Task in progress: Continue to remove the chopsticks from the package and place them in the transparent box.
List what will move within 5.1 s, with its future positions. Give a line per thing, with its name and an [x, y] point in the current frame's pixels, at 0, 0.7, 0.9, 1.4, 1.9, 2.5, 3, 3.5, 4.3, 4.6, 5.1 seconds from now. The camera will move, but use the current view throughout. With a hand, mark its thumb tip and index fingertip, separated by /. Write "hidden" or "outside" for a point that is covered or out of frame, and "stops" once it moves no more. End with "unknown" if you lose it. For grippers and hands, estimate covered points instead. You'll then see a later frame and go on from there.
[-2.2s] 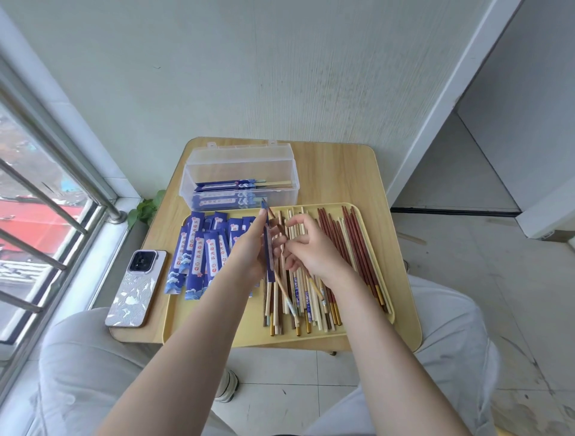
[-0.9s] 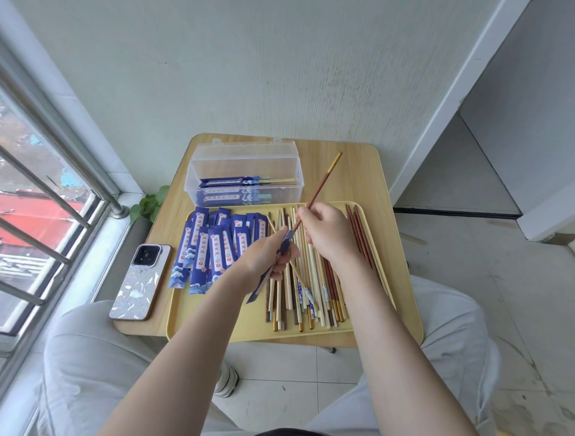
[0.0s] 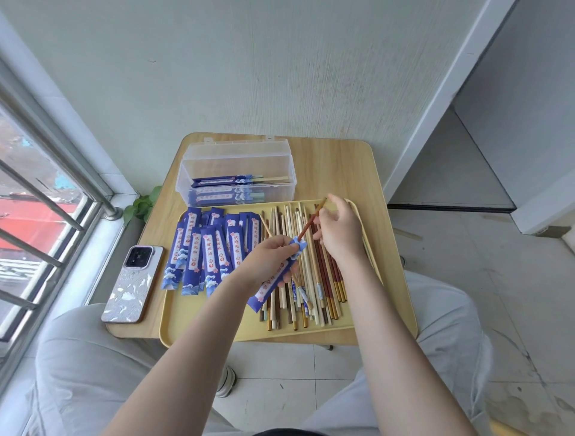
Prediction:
blue paper chopstick sleeve: [274, 277] [290, 277] [290, 277] [289, 277] [289, 277] [267, 265] [253, 270] [255, 261] [187, 218] [194, 176] [221, 184]
red gold-capped chopstick: [305, 231] [300, 232] [301, 231] [300, 231] [300, 231] [272, 215] [266, 213] [268, 203] [265, 177] [267, 158] [261, 179]
red gold-capped chopstick: hidden hidden hidden hidden hidden [308, 223] [309, 164] [275, 188] [267, 180] [268, 162] [261, 182]
left hand: [296, 246]/[296, 254] [305, 245]/[307, 249] [304, 245]/[306, 250] [304, 245]/[306, 249] [303, 245]/[305, 249] [274, 232]/[279, 234] [257, 224]/[271, 244] [256, 211]/[270, 231] [244, 172]/[239, 198] [243, 146]/[239, 166] [241, 182]/[232, 183]
right hand: [326, 209]/[330, 193] [332, 255]/[337, 249] [333, 254]/[343, 238] [339, 247]/[349, 240] [334, 241]/[341, 246] [317, 212]/[306, 205] [305, 167]/[295, 180] [273, 200]/[281, 215] [297, 163]/[293, 157] [302, 154]/[298, 153] [288, 163]/[285, 163]

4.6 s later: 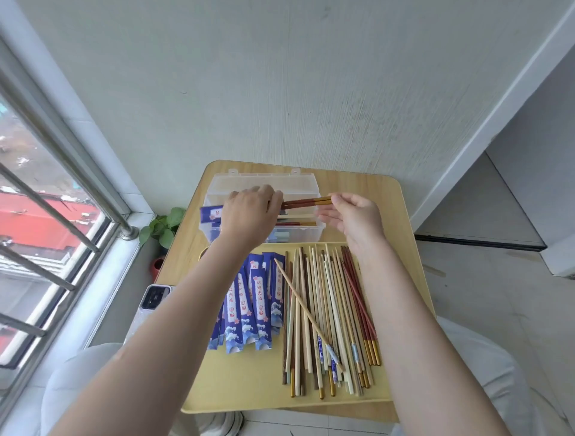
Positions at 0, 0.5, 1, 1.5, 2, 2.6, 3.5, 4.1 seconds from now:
blue paper chopstick sleeve: [217, 213] [242, 218] [243, 228] stops
red gold-capped chopstick: [296, 202] [286, 219] [284, 225] hidden hidden hidden hidden hidden
red gold-capped chopstick: [296, 206] [286, 222] [285, 226] hidden hidden hidden hidden hidden
blue paper chopstick sleeve: hidden hidden hidden [259, 305] [282, 289] [277, 276] [261, 340] [275, 343]
bamboo chopstick with white-blue band: [308, 313] [308, 313] [308, 313] [308, 313] [308, 313] [311, 318] [336, 238] [303, 264]
left hand: [272, 190]/[267, 209] [265, 222]/[255, 221] [250, 257]/[245, 267] [243, 285]/[250, 283] [289, 297]/[286, 263] [289, 282]/[276, 295] [271, 276]/[288, 313] [291, 279]/[299, 321]
right hand: [334, 200]/[330, 198] [317, 205]/[312, 204] [273, 268]/[280, 278] [258, 307]/[269, 315] [288, 284]/[287, 279] [299, 304]/[309, 308] [337, 240]/[324, 250] [295, 285]/[297, 291]

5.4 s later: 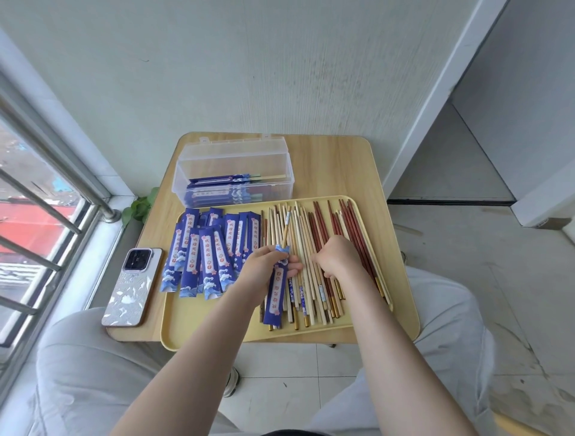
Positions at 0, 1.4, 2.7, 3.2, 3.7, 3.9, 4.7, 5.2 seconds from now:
blue paper chopstick sleeve: [277, 286] [267, 276] [257, 261] [197, 207] [216, 180] stops
bamboo chopstick with white-blue band: [286, 236] [272, 220] [278, 205] [271, 174] [257, 170] [261, 179] stops
bamboo chopstick with white-blue band: hidden [310, 182] [282, 206] [272, 176] [257, 173] [261, 182] stops
blue paper chopstick sleeve: hidden hidden hidden hidden hidden hidden [247, 216] [260, 233]
left hand: [288, 255]/[290, 252] [268, 238]/[275, 240] [262, 222]/[274, 234] [240, 169]/[242, 187] [236, 193]/[230, 174] [236, 196]/[230, 175] [237, 227]/[239, 238] [255, 229]/[266, 227]
right hand: [312, 254]/[324, 254] [305, 190]/[300, 193] [302, 168]/[296, 160] [294, 161]/[293, 160] [283, 160]/[283, 157] [286, 158]/[282, 152] [258, 229]/[265, 233] [266, 241]/[270, 227]

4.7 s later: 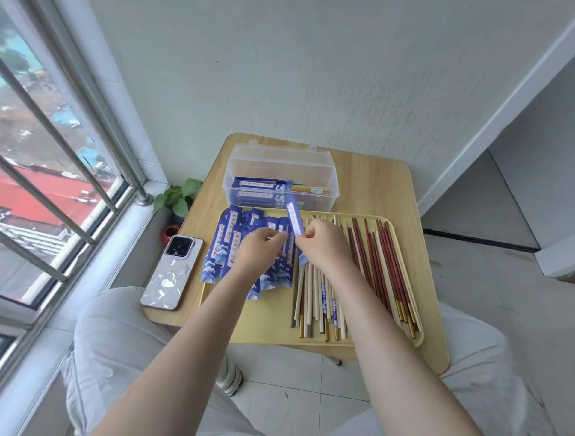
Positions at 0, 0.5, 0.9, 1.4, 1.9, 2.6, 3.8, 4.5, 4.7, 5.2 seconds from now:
blue paper chopstick sleeve: [296, 223] [305, 241] [317, 240] [318, 263] [319, 278] [317, 280] [302, 275] [327, 272] [316, 273] [304, 274]
red gold-capped chopstick: hidden hidden hidden hidden [356, 260] [357, 259] [333, 218] [314, 213] [318, 214] [331, 213]
red gold-capped chopstick: hidden hidden hidden hidden hidden hidden [362, 280] [358, 273] [362, 260] [389, 197]
left hand: [283, 231]/[283, 242] [301, 236]/[312, 236] [316, 232]/[303, 237] [340, 253]/[331, 254] [340, 261]/[333, 269] [338, 262]/[331, 269] [327, 241]/[324, 248] [322, 241]/[324, 245] [320, 240]/[323, 245] [315, 244]/[323, 245]
right hand: [303, 237]/[311, 242] [313, 250]/[317, 237] [335, 246]/[335, 235] [369, 258]/[364, 260] [362, 266]/[364, 259] [359, 250]/[361, 251] [368, 239]/[367, 256] [353, 274]/[359, 282] [354, 259]/[362, 262] [370, 206]/[361, 211]

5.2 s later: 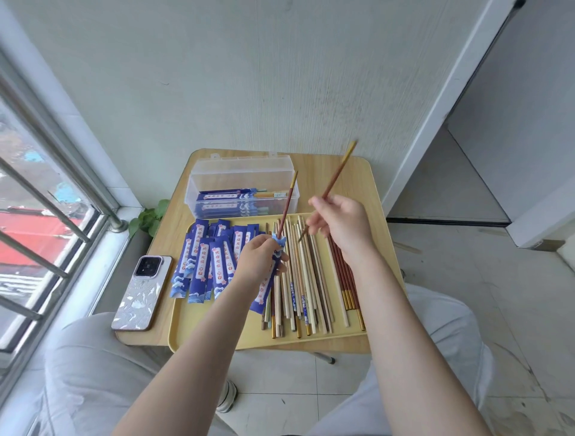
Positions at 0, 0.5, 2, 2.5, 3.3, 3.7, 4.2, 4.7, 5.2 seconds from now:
blue paper chopstick sleeve: [269, 275] [269, 273] [239, 194] [226, 197] [224, 206] stops
red gold-capped chopstick: [286, 213] [296, 217] [292, 188] [263, 188] hidden hidden hidden hidden hidden
red gold-capped chopstick: [328, 190] [325, 191] [291, 190] [262, 189] hidden hidden hidden hidden hidden
blue paper chopstick sleeve: hidden hidden hidden hidden [249, 243] [247, 252] [253, 230] [286, 247] [294, 267]
left hand: [275, 245]/[283, 244] [276, 249]/[284, 251] [262, 197]/[256, 181] [249, 217]/[238, 188] [232, 248]/[230, 257] [239, 249]/[232, 258] [234, 245]/[231, 249] [297, 248]/[288, 256] [306, 256]/[305, 265]
right hand: [316, 201]/[310, 207] [318, 194]/[311, 208] [327, 186]/[323, 182] [289, 180]/[285, 180] [249, 254]/[253, 252] [250, 267]/[253, 270] [272, 236]/[275, 241] [326, 229]/[327, 233] [328, 261]/[330, 259]

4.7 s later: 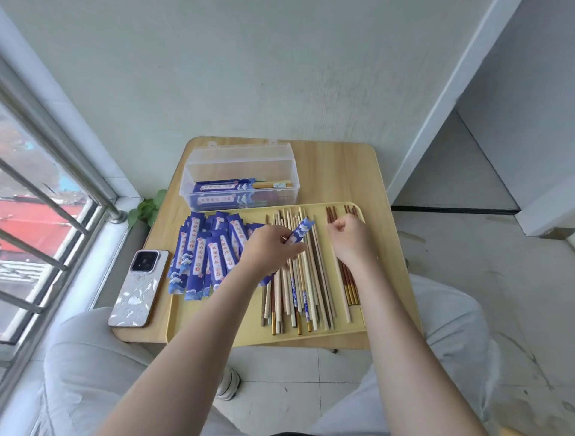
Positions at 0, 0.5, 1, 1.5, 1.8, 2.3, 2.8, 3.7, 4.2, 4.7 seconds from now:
blue paper chopstick sleeve: [289, 243] [297, 264] [285, 263] [265, 261] [266, 262] [274, 264] [285, 281] [272, 273] [271, 268] [264, 259]
red gold-capped chopstick: hidden [329, 254] [328, 224] [331, 174] [326, 177] [294, 213] [291, 234] [286, 214] [286, 210] [283, 199]
red gold-capped chopstick: hidden hidden hidden hidden hidden hidden hidden [336, 175] [315, 181] [287, 200]
left hand: [301, 244]/[291, 252] [310, 252]/[308, 260] [300, 252]/[297, 246] [285, 251]/[277, 254] [287, 252]/[280, 254] [294, 244]/[286, 250] [301, 255]/[299, 263] [268, 219]/[289, 249] [276, 225]/[284, 250] [272, 215]/[278, 233]
right hand: [331, 224]/[332, 228] [333, 256]/[335, 255] [329, 225]/[318, 217] [337, 167]/[323, 179] [329, 171]/[315, 183] [320, 200]/[320, 179] [343, 265]/[339, 262] [336, 172]/[325, 183] [310, 181]/[307, 199] [306, 171]/[298, 157]

